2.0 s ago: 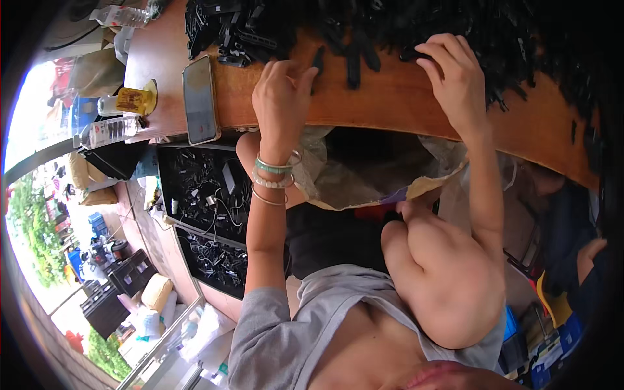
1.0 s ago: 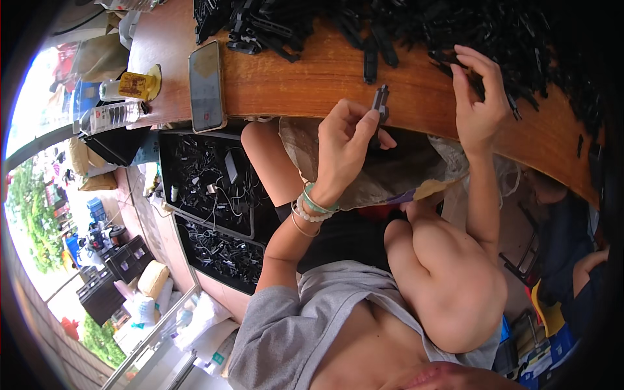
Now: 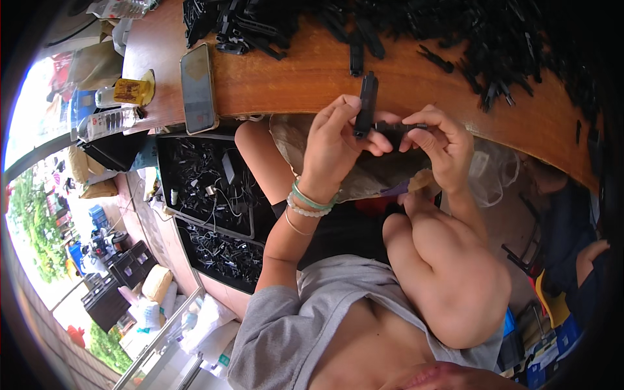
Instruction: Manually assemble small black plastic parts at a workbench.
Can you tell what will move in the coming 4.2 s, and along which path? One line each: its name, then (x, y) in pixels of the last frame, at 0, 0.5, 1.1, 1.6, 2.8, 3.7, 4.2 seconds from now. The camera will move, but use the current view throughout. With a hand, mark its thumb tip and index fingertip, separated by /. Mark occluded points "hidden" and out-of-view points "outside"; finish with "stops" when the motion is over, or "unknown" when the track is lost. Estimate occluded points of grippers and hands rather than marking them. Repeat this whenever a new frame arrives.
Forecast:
black plastic housing: (367, 103) (393, 125) (401, 139) hidden hidden hidden hidden
thin black plastic lever: (400, 128) (411, 135) hidden hidden hidden hidden hidden
black plastic housing: (356, 57) (356, 57) (356, 57) (355, 53) (387, 100) (394, 131) (383, 137)
thin black plastic lever: (437, 59) (437, 59) (437, 59) (431, 56) (406, 107) hidden hidden
left hand: (347, 99)/(366, 107) (396, 151)/(395, 119) (392, 150)/(397, 122) (363, 72)/(342, 61) (366, 96)/(380, 91) (382, 145)/(384, 116) (376, 153)/(375, 122)
right hand: (409, 134)/(403, 121) (407, 139)/(406, 127) (415, 138)/(412, 120) (429, 74)/(431, 67) (407, 109)/(396, 96) (391, 143)/(396, 111) (384, 146)/(388, 123)

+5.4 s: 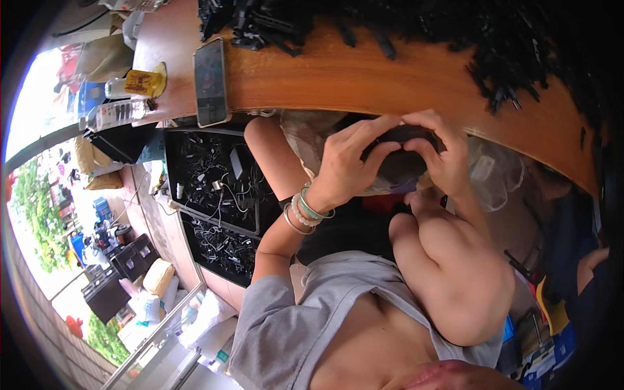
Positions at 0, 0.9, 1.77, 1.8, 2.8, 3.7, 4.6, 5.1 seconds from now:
black plastic housing: (346, 33) (355, 53) (401, 100) (402, 104) (416, 137) hidden hidden hidden
thin black plastic lever: hidden (463, 83) (408, 120) (414, 117) hidden hidden hidden hidden
black plastic housing: hidden hidden (352, 30) (352, 30) (352, 30) (350, 54) (378, 86) (396, 94)
thin black plastic lever: hidden hidden (464, 90) (464, 90) (464, 90) (470, 88) (449, 81) (446, 108)
left hand: (393, 149)/(397, 120) (338, 63)/(351, 44) (386, 108)/(393, 97) (388, 109)/(395, 98) (405, 151)/(409, 121) (357, 59)/(349, 47) (365, 87)/(377, 79) (382, 96)/(392, 91)
right hand: (404, 142)/(406, 120) (456, 80)/(459, 61) (409, 124)/(413, 109) (408, 124)/(416, 107) (418, 142)/(425, 123) (464, 96)/(475, 92) (456, 92)/(459, 83) (455, 116)/(458, 110)

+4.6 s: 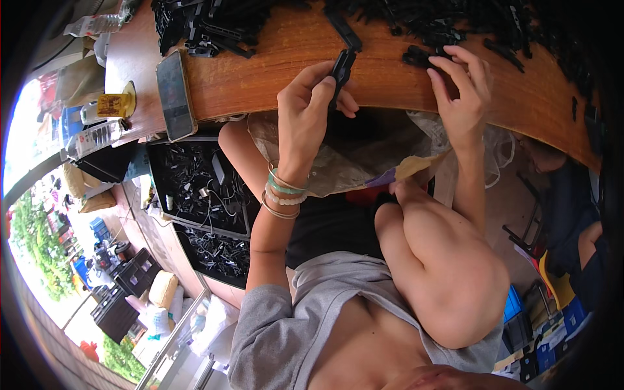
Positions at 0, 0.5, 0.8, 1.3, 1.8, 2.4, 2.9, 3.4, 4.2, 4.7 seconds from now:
black plastic housing: (340, 74) (361, 80) (399, 97) (390, 123) (387, 125) hidden hidden hidden hidden hidden
thin black plastic lever: (421, 58) (419, 89) (418, 112) hidden hidden hidden hidden hidden hidden hidden
black plastic housing: (344, 30) (344, 30) (344, 30) (344, 30) (344, 30) (331, 23) (358, 82) (389, 103) (387, 126) (376, 128)
thin black plastic lever: hidden (428, 55) (428, 55) (428, 55) (428, 55) (426, 60) (411, 91) (402, 115) hidden hidden
left hand: (327, 77)/(340, 66) (345, 84)/(358, 77) (382, 108)/(389, 99) (385, 140)/(384, 109) (381, 136)/(386, 107) (332, 29)/(318, 32) (350, 73)/(352, 79) (380, 105)/(386, 89) (381, 147)/(379, 113) (376, 146)/(372, 114)
right hand: (432, 70)/(434, 60) (431, 97)/(433, 89) (410, 116)/(413, 101) (396, 132)/(399, 103) (393, 132)/(399, 106) (437, 64)/(441, 55) (421, 95)/(410, 77) (396, 115)/(399, 104) (380, 142)/(391, 106) (374, 136)/(382, 110)

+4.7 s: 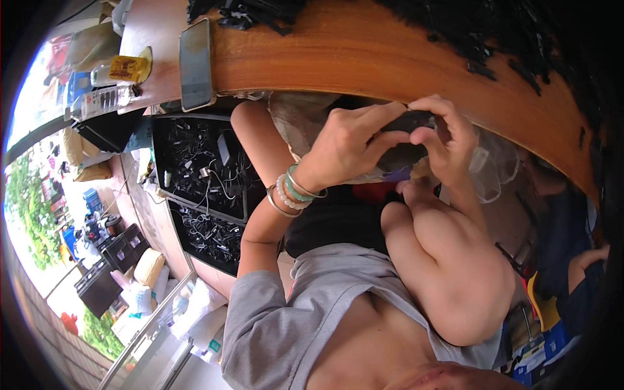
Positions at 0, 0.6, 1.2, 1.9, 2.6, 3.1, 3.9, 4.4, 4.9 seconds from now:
pile of black plastic housings: (248, 13) outside outside (284, 29) stops
black plastic housing: hidden hidden hidden hidden (374, 87) (409, 111) (416, 126) (415, 137) (417, 136)
thin black plastic lever: hidden hidden hidden hidden (472, 72) (438, 136) (429, 139) hidden hidden
left hand: (402, 141)/(402, 110) outside (340, 23)/outside (230, 38)/(216, 33) (363, 96)/(356, 90) (396, 111)/(399, 109) (405, 146)/(410, 110) (405, 151)/(410, 121) (408, 149)/(413, 122)
right hand: (403, 131)/(413, 107) (423, 89)/(425, 74) (337, 91)/(324, 40) (330, 90)/(325, 35) (479, 93)/(481, 85) (440, 131)/(442, 120) (426, 140)/(428, 130) (413, 147)/(422, 116) (414, 145)/(425, 120)

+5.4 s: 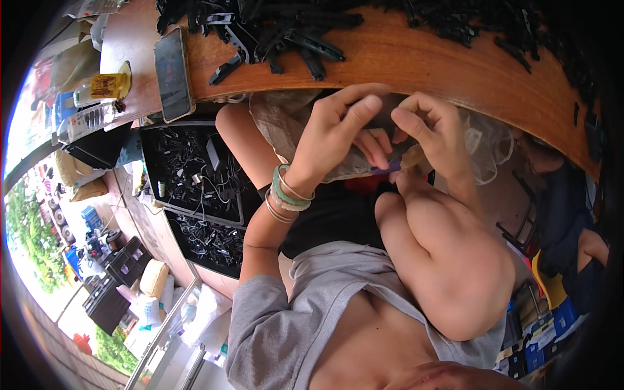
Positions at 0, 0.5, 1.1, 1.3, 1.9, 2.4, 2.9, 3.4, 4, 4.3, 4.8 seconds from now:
black plastic housing: (321, 48) (321, 48) (344, 31) (374, 31) (408, 72) (410, 102) (412, 112) hidden hidden hidden hidden
thin black plastic lever: hidden hidden (460, 35) (468, 38) (417, 110) (423, 120) hidden hidden hidden hidden hidden
black plastic housing: (341, 19) (341, 19) (341, 19) (341, 19) (341, 19) (341, 19) (341, 19) (353, 15) (398, 72) (405, 89) (411, 111)
thin black plastic lever: hidden hidden hidden hidden hidden hidden hidden (469, 42) (450, 111) (426, 103) hidden
left hand: (384, 108)/(391, 100) (362, 97)/(355, 82) (317, 49)/(327, 31) (346, 51)/(350, 36) (387, 86)/(392, 76) (397, 125)/(396, 88) (406, 130)/(404, 96) (344, 24)/(346, 3) (377, 66)/(375, 63) (389, 90)/(396, 75) (400, 124)/(405, 92)
right hand: (394, 111)/(398, 121) (386, 129)/(389, 127) (455, 37)/(459, 26) (466, 45)/(474, 40) (419, 114)/(414, 96) (423, 109)/(426, 74) (417, 116)/(424, 93) (456, 49)/(464, 35) (441, 108)/(445, 91) (417, 108)/(419, 92) (416, 113)/(426, 88)

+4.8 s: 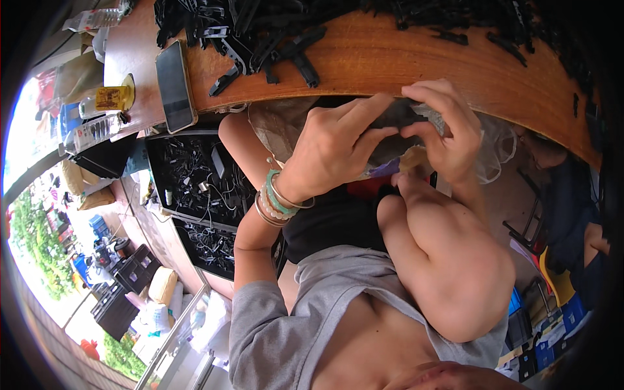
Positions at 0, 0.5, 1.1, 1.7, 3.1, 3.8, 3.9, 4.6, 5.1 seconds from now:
black plastic housing: (306, 40) (306, 40) (337, 48) (403, 88) hidden hidden hidden hidden hidden
thin black plastic lever: (449, 36) (449, 36) (447, 47) (417, 103) hidden hidden hidden hidden hidden
black plastic housing: (305, 68) (305, 68) (305, 68) (305, 68) (305, 68) (361, 78) (366, 81) (385, 98) (390, 118)
thin black plastic lever: hidden hidden hidden hidden hidden (450, 38) (451, 43) (407, 104) hidden
left hand: (385, 129)/(387, 98) (374, 125)/(375, 95) (332, 52)/(322, 47) (386, 89)/(390, 69) (368, 115)/(360, 93) (351, 82)/(336, 83) (357, 86)/(343, 85) (390, 125)/(383, 95) (383, 132)/(385, 99)
right hand: (401, 116)/(407, 91) (400, 124)/(405, 95) (449, 56)/(454, 42) (416, 105)/(418, 92) (411, 101)/(410, 81) (437, 42)/(443, 27) (436, 45)/(442, 28) (400, 108)/(402, 94) (394, 122)/(399, 95)

